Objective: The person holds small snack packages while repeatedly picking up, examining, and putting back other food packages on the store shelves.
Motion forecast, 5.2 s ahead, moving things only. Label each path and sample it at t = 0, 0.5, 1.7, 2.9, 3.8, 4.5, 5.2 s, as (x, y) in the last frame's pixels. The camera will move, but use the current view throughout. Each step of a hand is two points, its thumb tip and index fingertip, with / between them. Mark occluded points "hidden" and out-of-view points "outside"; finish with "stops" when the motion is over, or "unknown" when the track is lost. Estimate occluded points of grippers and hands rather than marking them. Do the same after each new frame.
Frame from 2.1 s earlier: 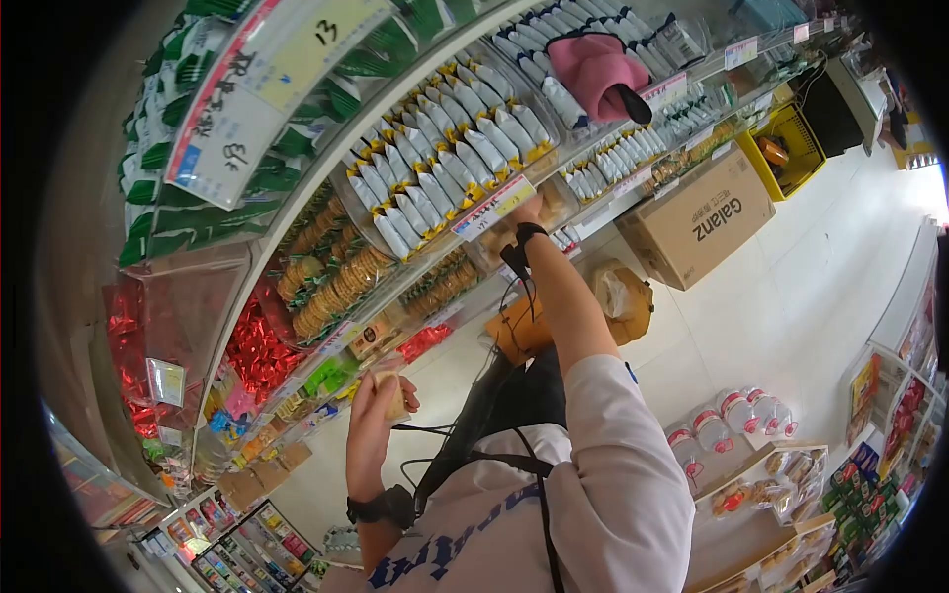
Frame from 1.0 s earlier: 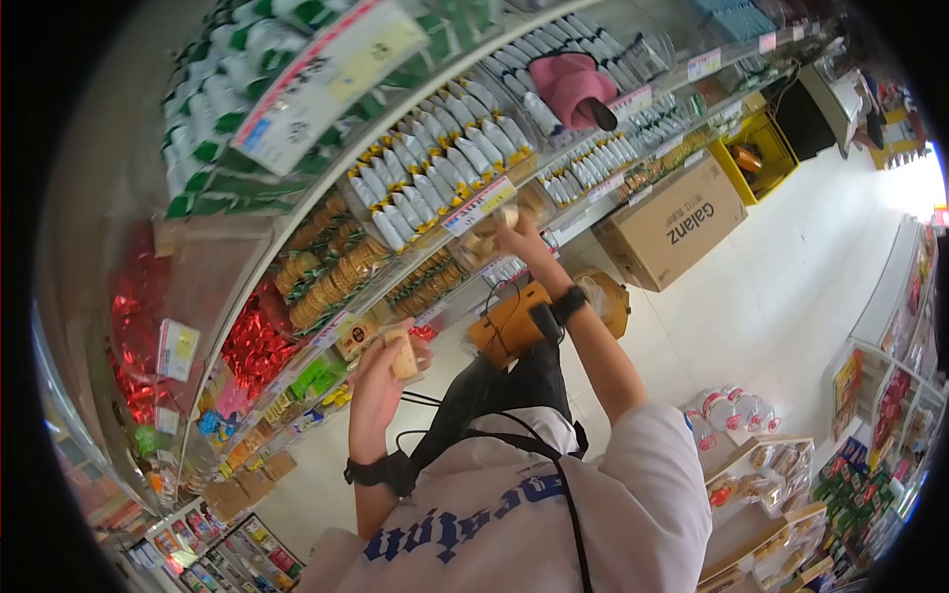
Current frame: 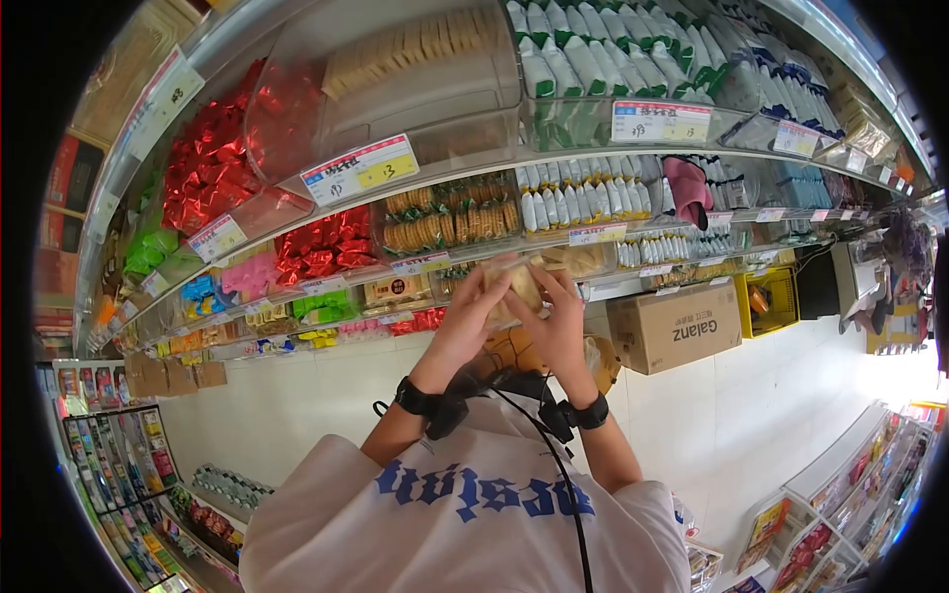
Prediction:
stack of clear-wrapped cracker packets: (517, 285) (490, 289) (488, 326) (478, 320) (509, 308) (485, 317) (460, 332)
left hand: (501, 274)/(514, 257) (463, 265)/(485, 252) (501, 311)/(499, 295) (493, 310)/(487, 296) (480, 274)/(524, 273) (484, 285)/(497, 289) (452, 300)/(462, 307)
right hand: (512, 296)/(532, 267) (489, 292)/(496, 274) (554, 244)/(557, 241) (565, 212)/(564, 213) (513, 317)/(532, 294) (569, 269)/(567, 271) (559, 236)/(572, 232)

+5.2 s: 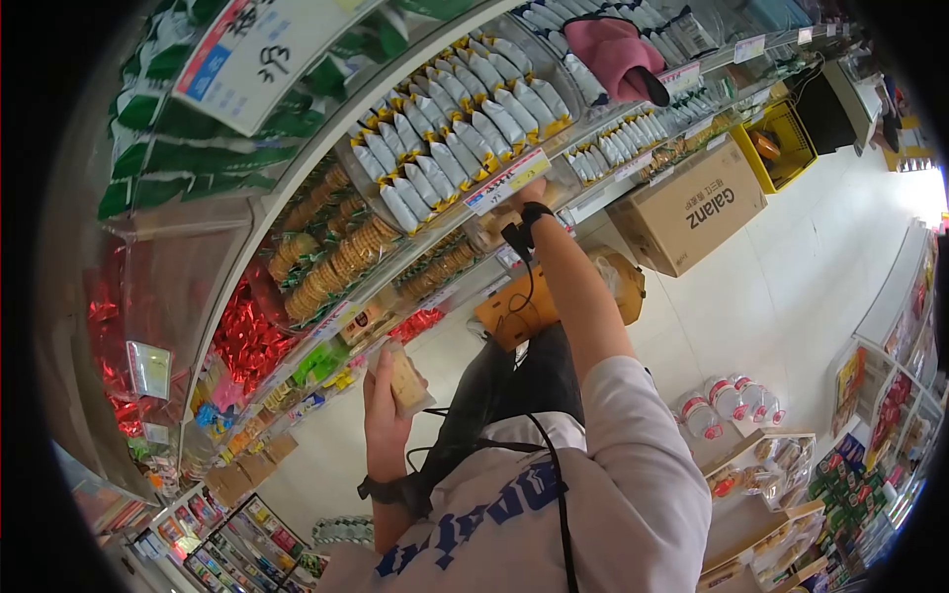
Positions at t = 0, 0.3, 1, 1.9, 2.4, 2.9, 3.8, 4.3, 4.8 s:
stack of clear-wrapped cracker packets: (405, 380) (405, 376) (361, 389) (226, 469) (202, 498) (182, 529) (74, 370) (118, 299) (123, 304)
left hand: (377, 353)/(397, 346) (376, 349)/(396, 337) (331, 371)/(340, 335) (236, 462)/(227, 405) (211, 500)/(186, 445) (197, 550)/(150, 468) (199, 479)/(204, 458) (211, 474)/(220, 460) (211, 468)/(234, 457)
right hand: (502, 175)/(517, 163) (502, 173)/(508, 156) (458, 361)/(448, 329) (229, 471)/(209, 446) (226, 517)/(192, 468) (215, 567)/(179, 493) (78, 381)/(66, 304) (124, 329)/(141, 263) (118, 327)/(143, 277)

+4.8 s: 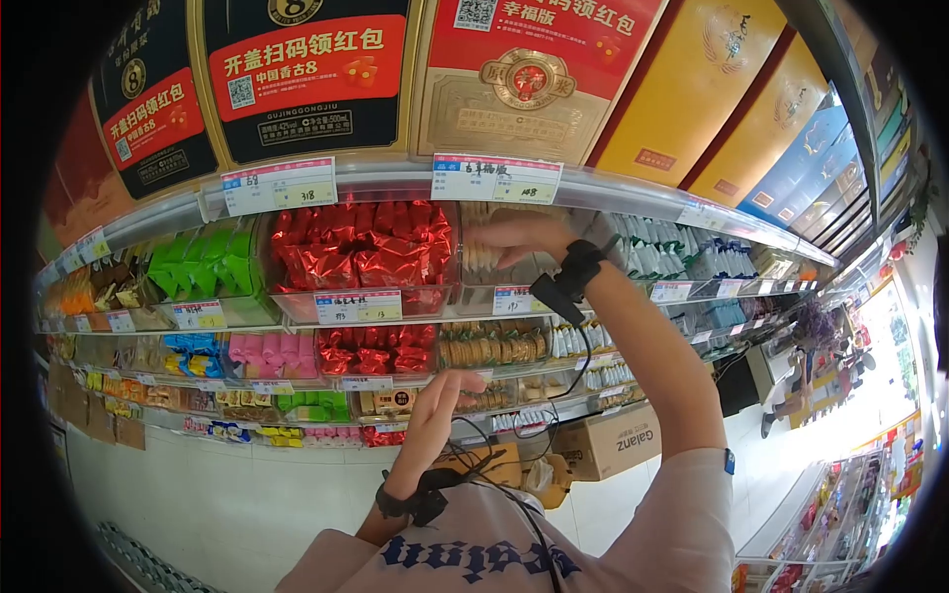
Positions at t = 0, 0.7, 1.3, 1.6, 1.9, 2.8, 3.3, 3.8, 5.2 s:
left hand: (451, 376)/(479, 383) (442, 370)/(469, 378) (446, 370)/(472, 378) (450, 370)/(477, 381) (438, 371)/(469, 382) (436, 377)/(461, 387) (444, 378)/(468, 387) (480, 381)/(493, 387) (553, 410)/(552, 420)
right hand: (459, 234)/(468, 238) (470, 235)/(478, 229) (469, 252)/(486, 252) (457, 265)/(484, 251) (464, 256)/(476, 251) (490, 254)/(499, 253) (498, 259)/(513, 254) (518, 238)/(520, 225) (549, 391)/(551, 381)

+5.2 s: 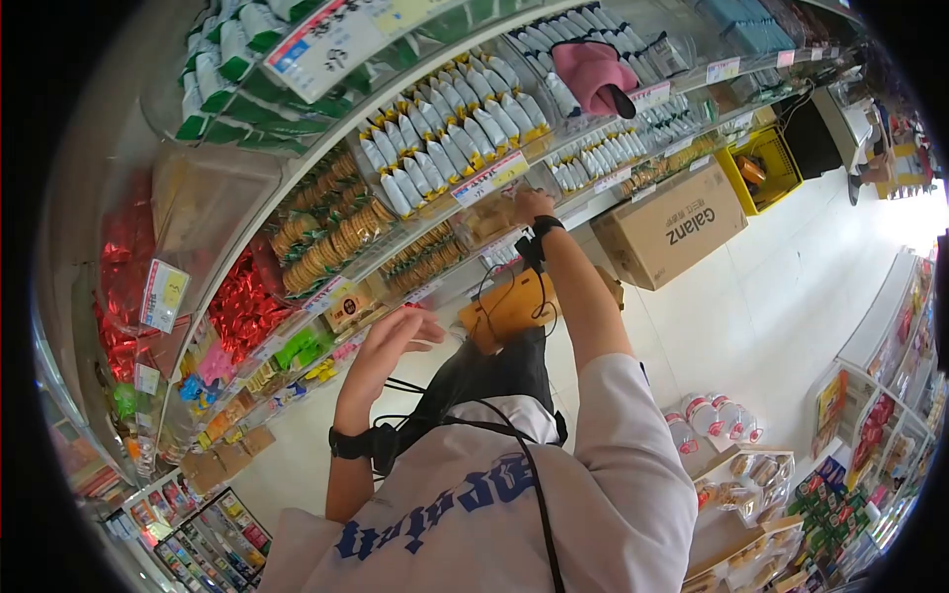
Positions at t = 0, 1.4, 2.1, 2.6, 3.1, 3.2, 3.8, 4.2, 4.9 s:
stack of clear-wrapped cracker packets: hidden (524, 203) (330, 319) (256, 352) (261, 353) (276, 351) (338, 356) (339, 365) (330, 379)
left hand: (415, 316)/(434, 321) (440, 308)/(457, 312) (285, 321)/(315, 284) (225, 358)/(247, 323) (236, 337)/(243, 318) (250, 325)/(257, 315) (305, 326)/(326, 308) (296, 341)/(326, 322) (286, 359)/(321, 341)
right hand: (516, 212)/(518, 196) (512, 206)/(515, 215) (330, 336)/(340, 309) (270, 376)/(257, 338) (295, 370)/(276, 331) (307, 370)/(290, 330) (495, 219)/(496, 208) (480, 234)/(486, 202) (476, 227)/(487, 202)

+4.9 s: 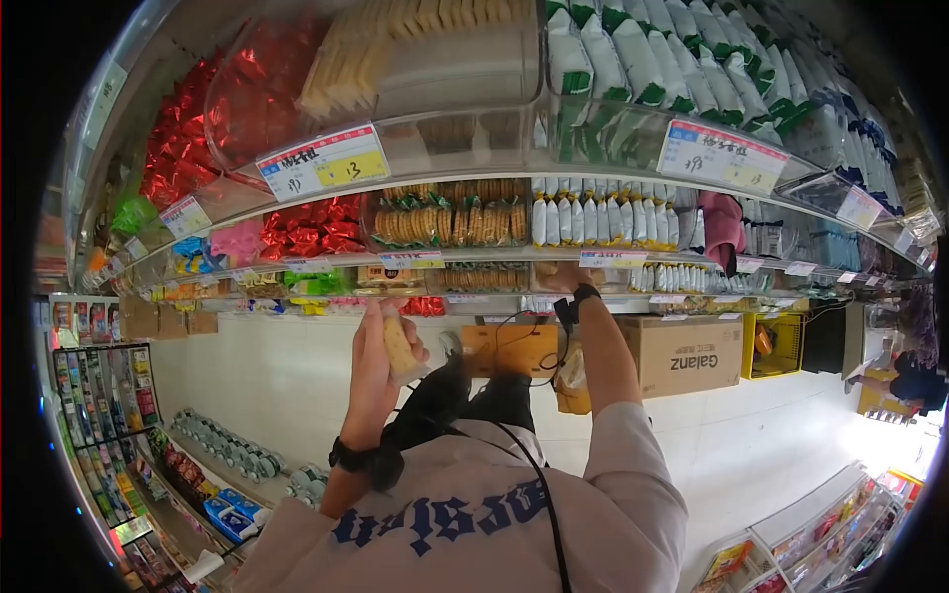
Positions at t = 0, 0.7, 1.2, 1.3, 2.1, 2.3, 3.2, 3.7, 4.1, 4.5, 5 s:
stack of clear-wrapped cracker packets: (397, 344) (403, 340) (429, 329) (431, 323) (358, 296) (357, 298) (374, 286) (381, 281) (363, 280) (364, 287) (367, 272)
loose bunch of wrapped cracker packets: hidden (567, 278) (507, 326) (482, 334) (460, 260) (503, 222) (463, 230) stops
left hand: (366, 301)/(405, 303) (376, 294)/(413, 301) (420, 289)/(440, 296) (426, 286)/(441, 296) (363, 278)/(378, 267) (361, 281)/(377, 270) (361, 251)/(387, 248) (361, 241)/(386, 230) (355, 246)/(364, 234) (359, 255)/(368, 240) (355, 239)/(376, 232)
right hand: (541, 272)/(559, 256) (573, 266)/(579, 260) (536, 314)/(529, 313) (527, 318)/(518, 315) (586, 196)/(591, 204) (575, 174)/(598, 179) (631, 181)/(642, 179) (388, 269)/(401, 252) (549, 203)/(566, 195) (595, 189)/(621, 190) (361, 276)/(376, 258)

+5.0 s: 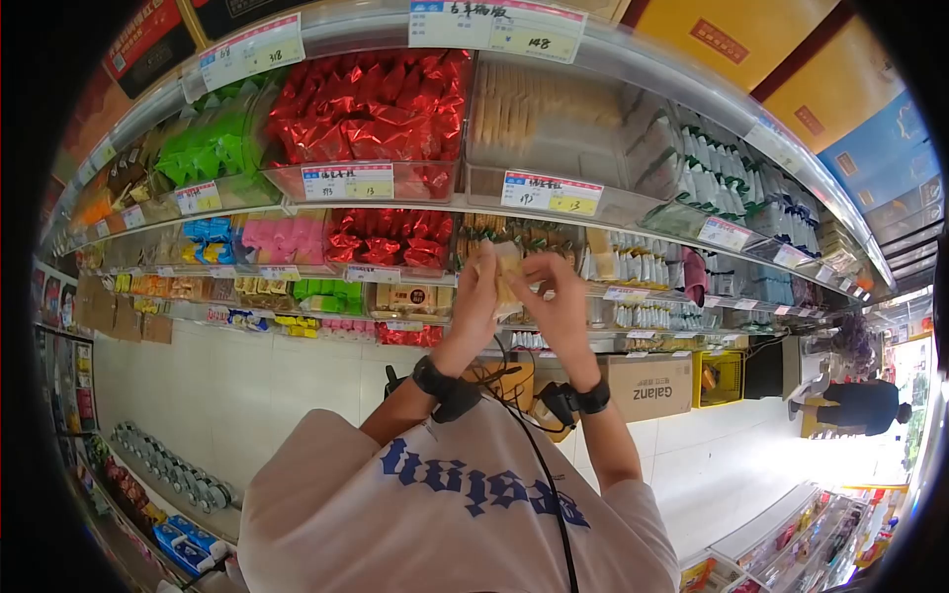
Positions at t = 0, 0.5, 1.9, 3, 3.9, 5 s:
stack of clear-wrapped cracker packets: (504, 277) (483, 273) (482, 270) (480, 277) (484, 253) (502, 269)
left hand: (497, 251)/(499, 250) (484, 251)/(478, 244) (480, 249)/(475, 239) (482, 257)/(470, 246) (494, 250)/(474, 232) (508, 262)/(492, 241)
right hand: (513, 278)/(525, 267) (605, 248)/(613, 230) (563, 250)/(562, 242) (614, 227)/(623, 231) (506, 282)/(515, 255) (529, 283)/(536, 261)

